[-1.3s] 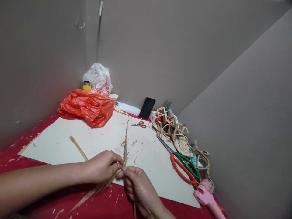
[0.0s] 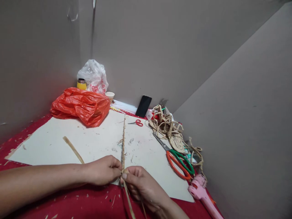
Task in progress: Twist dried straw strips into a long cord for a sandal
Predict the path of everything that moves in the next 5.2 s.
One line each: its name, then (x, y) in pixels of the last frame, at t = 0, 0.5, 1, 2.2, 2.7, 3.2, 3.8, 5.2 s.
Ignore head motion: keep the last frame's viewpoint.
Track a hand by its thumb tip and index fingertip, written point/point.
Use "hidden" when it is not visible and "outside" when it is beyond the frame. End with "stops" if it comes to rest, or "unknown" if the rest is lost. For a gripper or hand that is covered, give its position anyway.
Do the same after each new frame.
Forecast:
left hand: (122, 174)/(121, 183) (126, 171)/(122, 178) (127, 173)/(122, 182) (127, 175)/(123, 183) (125, 184)/(122, 187) (120, 192)/(122, 190) (120, 174)/(118, 185) (127, 177)/(119, 185)
right hand: (121, 172)/(124, 182) (123, 173)/(128, 186) (124, 167)/(120, 181) (122, 169)/(123, 189) (120, 171)/(123, 189) (119, 174)/(120, 188) (119, 176)/(118, 188) (126, 178)/(129, 190)

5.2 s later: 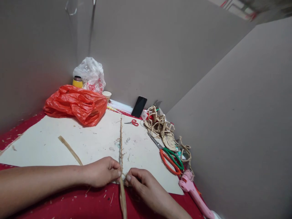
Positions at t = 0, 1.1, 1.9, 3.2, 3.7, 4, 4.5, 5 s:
dried straw strip: (71, 150) (71, 150) (71, 150) (73, 159) (51, 169) (49, 157) (97, 182) (109, 190)
left hand: (126, 175)/(118, 183) (124, 178)/(119, 183) (125, 179)/(118, 185) (68, 137)/(57, 140) (63, 140)/(62, 140) (78, 139)/(81, 139) (118, 174)/(114, 172) (120, 169)/(118, 167)
right hand: (125, 177)/(127, 188) (130, 198)/(136, 217) (121, 171)/(123, 184) unknown

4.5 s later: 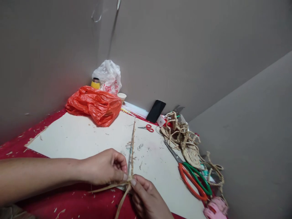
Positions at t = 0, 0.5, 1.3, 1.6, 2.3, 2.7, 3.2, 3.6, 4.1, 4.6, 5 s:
dried straw strip: (107, 186) (118, 197) (122, 202) (125, 202) (105, 182) (96, 172) (101, 159) stops
left hand: (129, 181)/(125, 178) (132, 176)/(129, 173) (126, 181)/(127, 180) (128, 184)/(128, 182) unknown
right hand: (131, 178)/(131, 189) (131, 177)/(128, 187) (129, 179)/(124, 185) (130, 178)/(123, 185) (128, 179)/(124, 187) (129, 180)/(124, 185) (130, 177)/(120, 180) (128, 178)/(119, 184) (128, 177)/(122, 189) (128, 177)/(129, 194) (125, 179)/(127, 195)

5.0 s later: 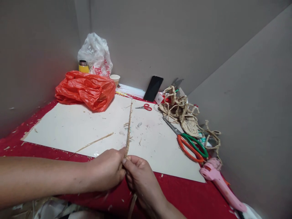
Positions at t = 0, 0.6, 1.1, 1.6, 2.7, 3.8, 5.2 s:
braided straw cord: (129, 133) (130, 134) (131, 133) (133, 135) (135, 133) (132, 137) (132, 135)
dried straw strip: (95, 141) (95, 141) (95, 141) (95, 141) (95, 141) (91, 143) (103, 178)
left hand: (122, 172)/(129, 165) (132, 159)/(128, 167) (134, 158)/(126, 165) (135, 161)/(130, 168) (144, 162)/(139, 175) (108, 135)/(105, 136) (130, 167)/(128, 165)
right hand: (123, 155)/(126, 169) (129, 159)/(132, 168) (130, 161)/(138, 170) (137, 163)/(142, 178) (141, 156)/(135, 159) (131, 156)/(137, 172) (133, 156)/(138, 170)

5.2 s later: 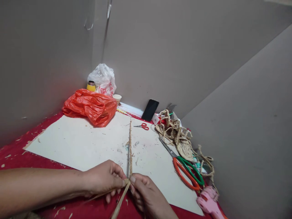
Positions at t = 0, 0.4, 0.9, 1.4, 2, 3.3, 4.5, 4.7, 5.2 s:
left hand: (127, 186)/(125, 185) (123, 180)/(123, 184) (117, 184)/(119, 182) (121, 179)/(123, 175) (123, 191)/(123, 182) (133, 187)/(131, 198) (134, 189)/(131, 201) (125, 186)/(122, 197) outside
right hand: (130, 175)/(134, 191) (125, 174)/(127, 191) (120, 175)/(125, 192) (123, 180)/(126, 190) (124, 181)/(131, 189) (133, 185)/(132, 203) (129, 180)/(132, 202) (128, 179)/(128, 198) (125, 184)/(119, 193)

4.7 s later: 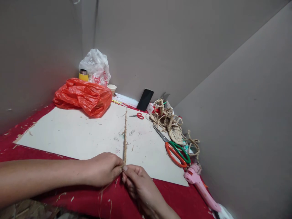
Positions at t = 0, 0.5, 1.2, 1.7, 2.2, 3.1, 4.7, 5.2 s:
braided straw cord: (125, 141) (123, 144) (126, 143) (128, 144) (128, 145) (124, 147) (123, 104) (130, 96)
left hand: (123, 169)/(120, 179) (102, 215)/(106, 216) (128, 170)/(124, 183) (132, 171)/(125, 180) (137, 175)/(131, 182) (110, 200)/(115, 199) (129, 108)/(123, 115) (124, 103)/(122, 107)
right hand: (125, 164)/(126, 179) (122, 168)/(117, 176) (125, 170)/(124, 183) (132, 177)/(132, 193) unknown

